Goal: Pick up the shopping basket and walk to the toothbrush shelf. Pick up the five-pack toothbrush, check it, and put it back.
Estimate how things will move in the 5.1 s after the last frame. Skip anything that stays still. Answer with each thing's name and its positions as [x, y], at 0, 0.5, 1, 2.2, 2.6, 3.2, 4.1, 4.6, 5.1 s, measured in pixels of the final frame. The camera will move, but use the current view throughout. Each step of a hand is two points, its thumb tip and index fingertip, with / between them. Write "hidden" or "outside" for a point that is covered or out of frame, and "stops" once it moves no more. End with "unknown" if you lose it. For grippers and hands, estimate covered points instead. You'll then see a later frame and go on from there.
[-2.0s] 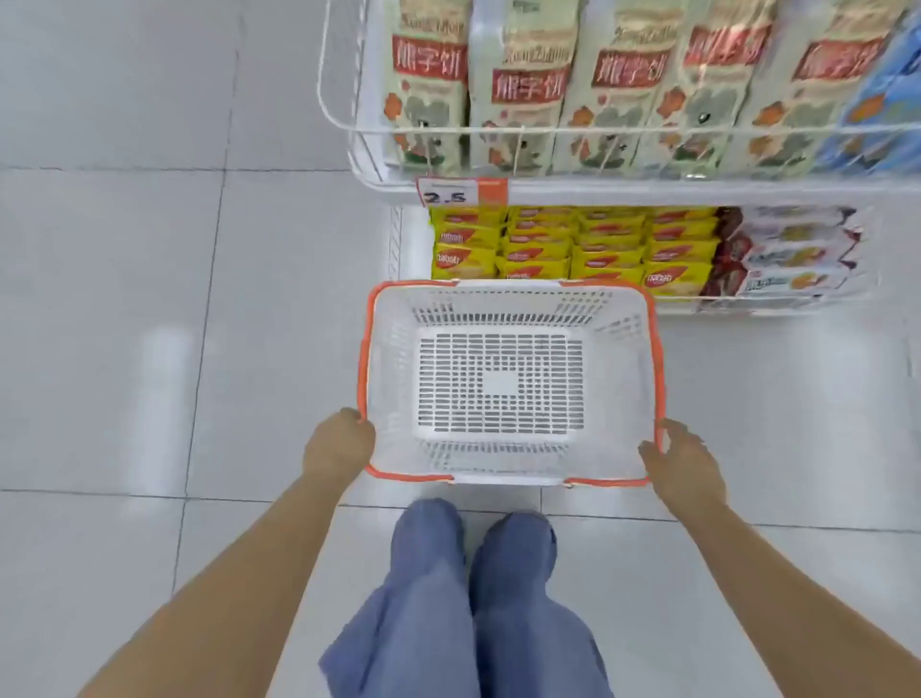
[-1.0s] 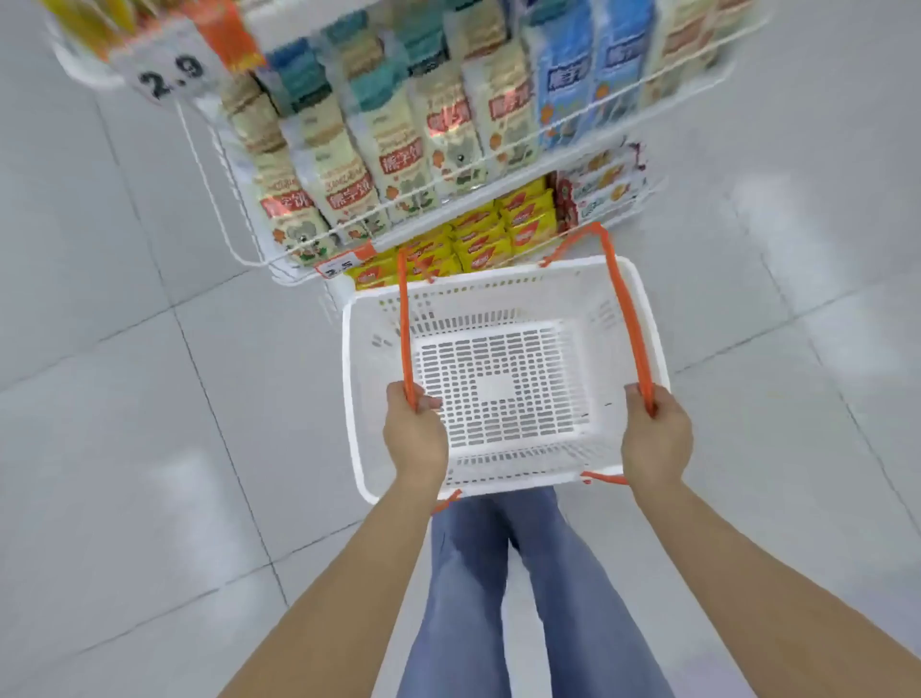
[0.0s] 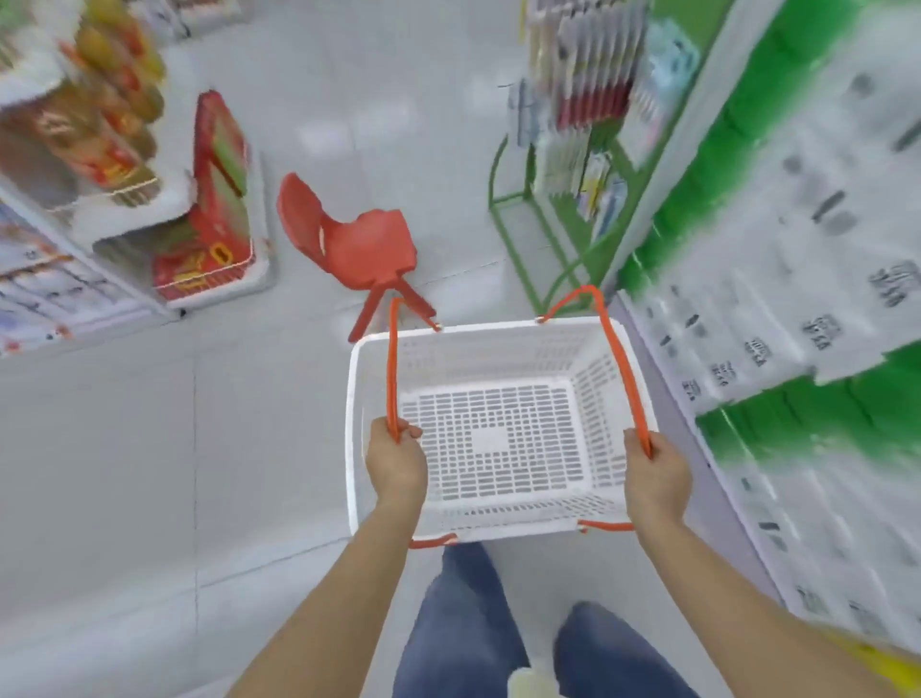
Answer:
white shopping basket with orange handles: [494, 435] [593, 313] [595, 337] [597, 346] [592, 355] stops
teal five-pack of toothbrushes: [655, 94] [655, 94] [655, 94] [655, 94] [655, 94] [655, 94] [569, 131] [529, 192] [523, 249]
left hand: [397, 433]/[410, 427] [546, 231]/[557, 230] [586, 248]/[585, 246] [573, 268]/[572, 265] [576, 167]/[587, 170] outside [590, 58]/[588, 60] [557, 136]/[555, 139] [522, 225]/[522, 229]
right hand: [635, 434]/[628, 459] [695, 328]/[679, 336] [644, 358]/[640, 363] [606, 363]/[625, 374] [618, 190]/[620, 190] [674, 52]/[695, 51] [606, 87]/[610, 97] [567, 171]/[570, 168] [538, 232]/[545, 231]

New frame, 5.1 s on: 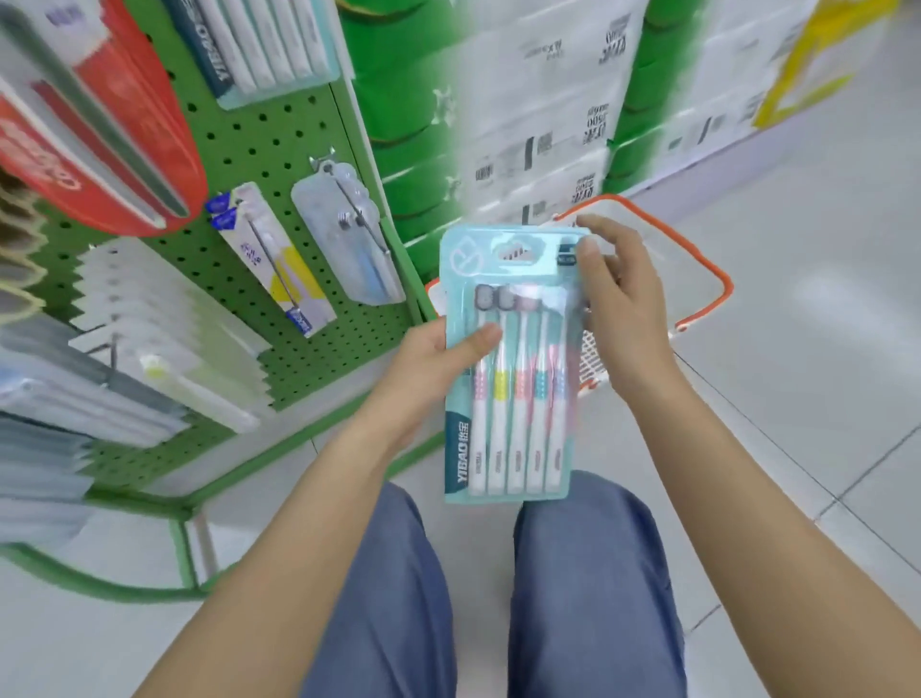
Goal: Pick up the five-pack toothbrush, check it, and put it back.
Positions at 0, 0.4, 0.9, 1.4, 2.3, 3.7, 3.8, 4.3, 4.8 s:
teal five-pack of toothbrushes: [511, 363] [492, 390] [539, 313] [573, 266] [552, 301] [603, 273] [622, 254] [617, 225] [603, 229]
left hand: [498, 331]/[510, 329] [455, 350]/[476, 342] [526, 248]/[504, 157] [548, 214]/[541, 158] [548, 212]/[511, 176] [594, 279]/[576, 292] [582, 300]/[564, 313] [572, 273]/[574, 265] [570, 253]/[532, 199]
right hand: [577, 237]/[572, 219] [526, 359]/[536, 278] [546, 245]/[566, 185] [613, 187]/[614, 142] [564, 233]/[541, 204] [620, 191]/[639, 199] [661, 187]/[672, 200] [611, 220]/[606, 222] [615, 228]/[604, 215]

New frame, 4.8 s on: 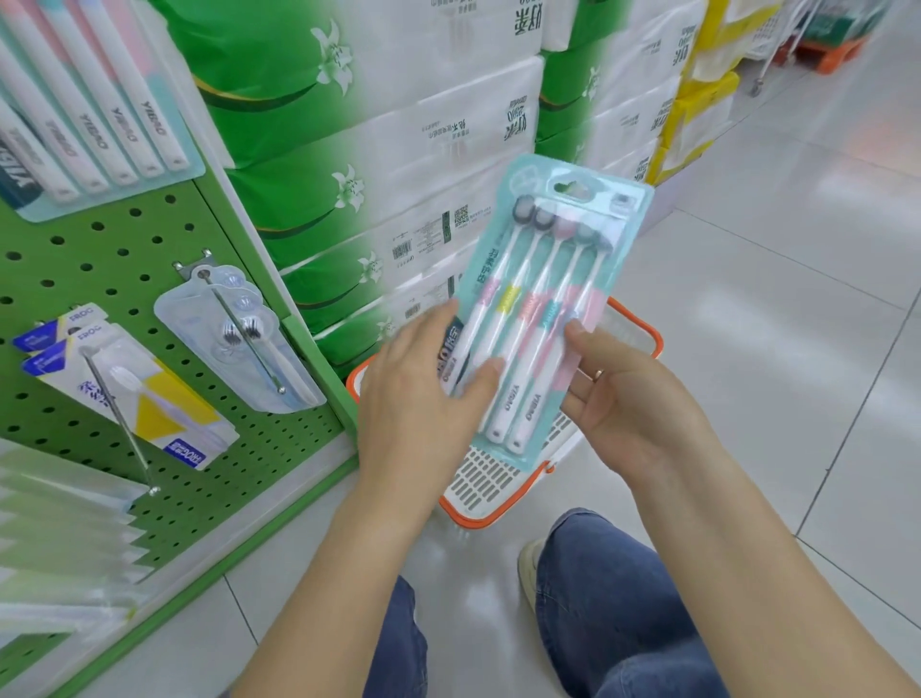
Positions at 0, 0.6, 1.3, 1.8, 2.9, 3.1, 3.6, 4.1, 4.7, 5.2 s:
teal five-pack of toothbrushes: [537, 309] [534, 297] [496, 274] [533, 283] [515, 306] [498, 319] [510, 358] [492, 391] [496, 395] [535, 364]
left hand: [511, 359]/[458, 296] [563, 387]/[496, 302] [457, 316]/[515, 303] [529, 381]/[517, 328] [482, 325]/[495, 309] [479, 322]/[491, 304] [471, 325]/[492, 325] [425, 305]/[443, 289] [425, 305]/[447, 289] [576, 425]/[494, 292]
right hand: [557, 324]/[543, 312] [555, 318]/[529, 310] [541, 330]/[526, 320] [565, 328]/[551, 301] [557, 317]/[529, 315] [540, 327]/[515, 329] [554, 313]/[534, 299] [533, 336]/[510, 330] [518, 352]/[506, 323] [548, 326]/[563, 299]

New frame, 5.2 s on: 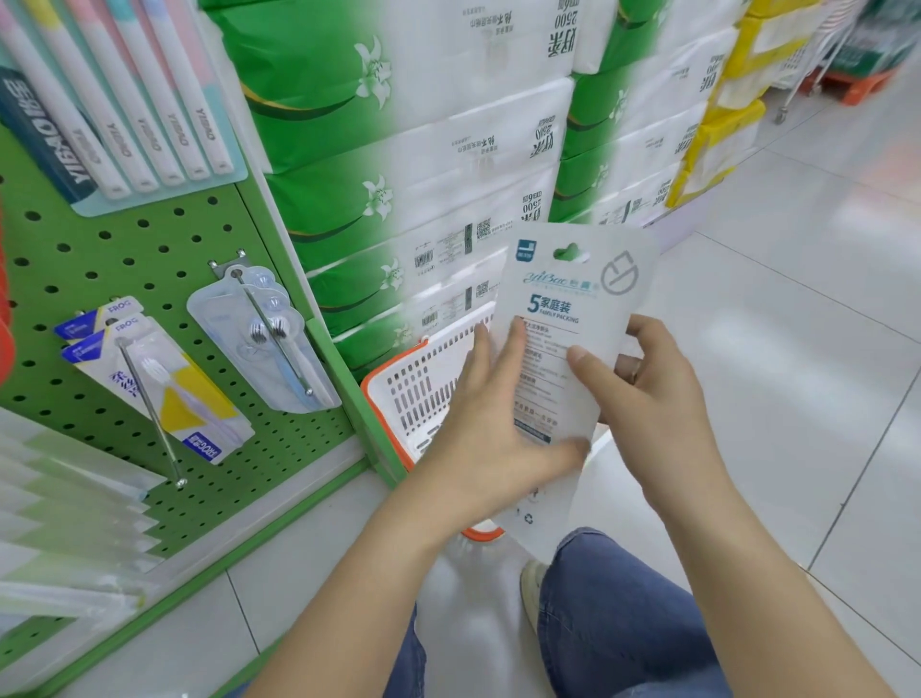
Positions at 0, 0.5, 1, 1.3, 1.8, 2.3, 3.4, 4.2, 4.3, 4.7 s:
teal five-pack of toothbrushes: [558, 381] [544, 344] [538, 337] [534, 333] [533, 345] [441, 359] [353, 351] [132, 255] [163, 259] [267, 194]
teal five-pack of toothbrushes: [124, 86] [124, 86] [124, 86] [124, 86] [124, 86] [124, 86] outside [460, 106] [495, 156] [553, 250]
left hand: [597, 445]/[520, 307] [516, 387]/[534, 348] [510, 371]/[530, 340] [502, 355]/[525, 335] [488, 368]/[501, 342] [290, 256]/[329, 221] [200, 195]/[188, 152] unknown
right hand: [573, 344]/[590, 319] [559, 337]/[575, 299] [596, 337]/[568, 334] [592, 339]/[564, 328] [581, 346]/[569, 331] [497, 361]/[470, 322] outside outside outside outside/[547, 8]

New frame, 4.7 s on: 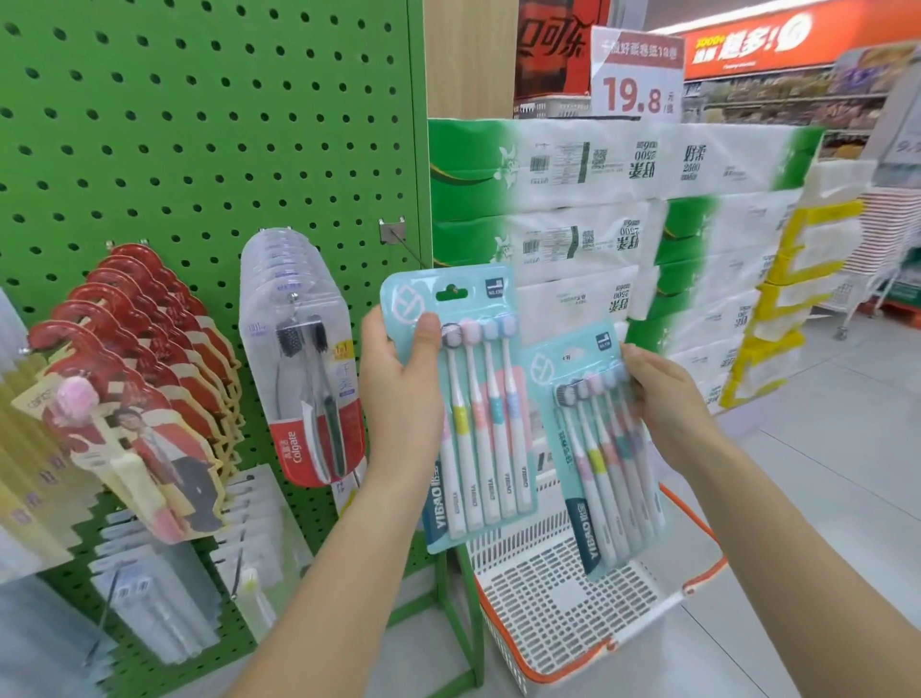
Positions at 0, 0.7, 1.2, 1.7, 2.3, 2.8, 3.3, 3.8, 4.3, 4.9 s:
teal five-pack of toothbrushes: [463, 406] [408, 309] [400, 303] [400, 330] stops
teal five-pack of toothbrushes: [597, 449] [577, 440] [548, 434] [552, 510] outside outside outside outside [529, 671] [553, 666]
left hand: [427, 311]/[422, 298] [394, 268]/[346, 255] [389, 270]/[343, 257] [516, 431]/[503, 427] [484, 626]/[482, 604] outside/[456, 608] [497, 674]/[446, 591] outside outside outside
right hand: [620, 349]/[594, 358] [599, 347]/[578, 356] [576, 347]/[554, 352] [614, 410]/[581, 418] [580, 679]/[552, 629] outside/[491, 683] outside/[518, 671] [575, 680]/[538, 655] [540, 695]/[564, 610] [561, 681]/[578, 616]

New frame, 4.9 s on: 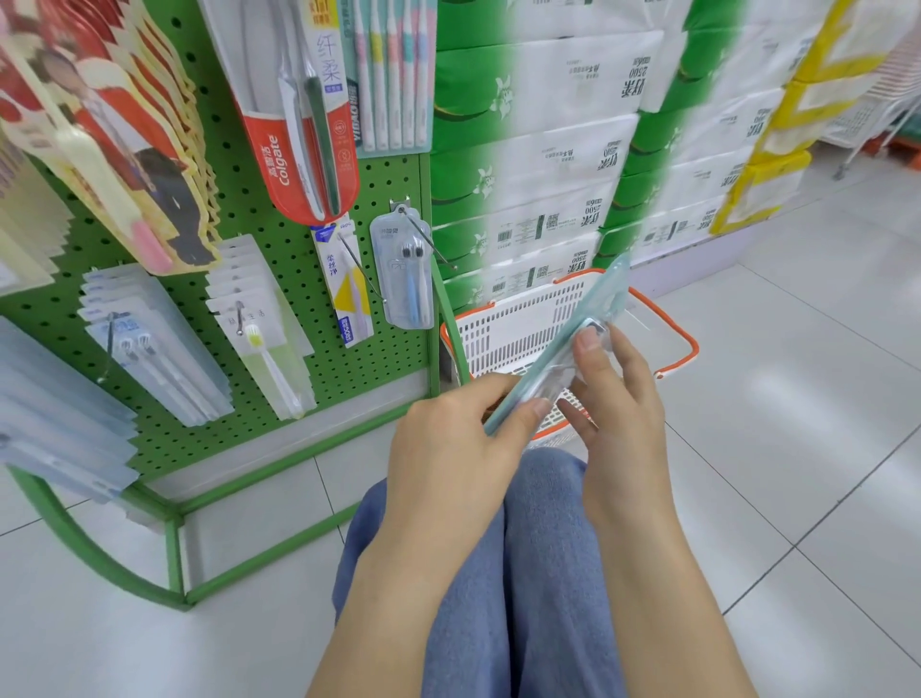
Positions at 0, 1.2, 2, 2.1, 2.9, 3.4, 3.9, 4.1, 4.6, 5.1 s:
teal five-pack of toothbrushes: [561, 353] [527, 365] [537, 341] [536, 339] [549, 376] [524, 402] [523, 393] [522, 390] [517, 378] [535, 383]
left hand: [546, 395]/[534, 389] [459, 406]/[470, 376] [573, 453]/[518, 369] [571, 456]/[499, 351] [500, 452]/[536, 427] [505, 442]/[509, 413] [502, 432]/[506, 403] [497, 426]/[504, 402] [492, 434]/[496, 400] [554, 406]/[495, 341]
right hand: [577, 337]/[585, 320] [575, 409]/[544, 385] [564, 403]/[536, 370] [564, 402]/[536, 370] [582, 406]/[562, 388] [570, 414]/[556, 394] [564, 414]/[544, 395] [563, 410]/[545, 397] [558, 415]/[540, 394] [566, 399]/[549, 383]

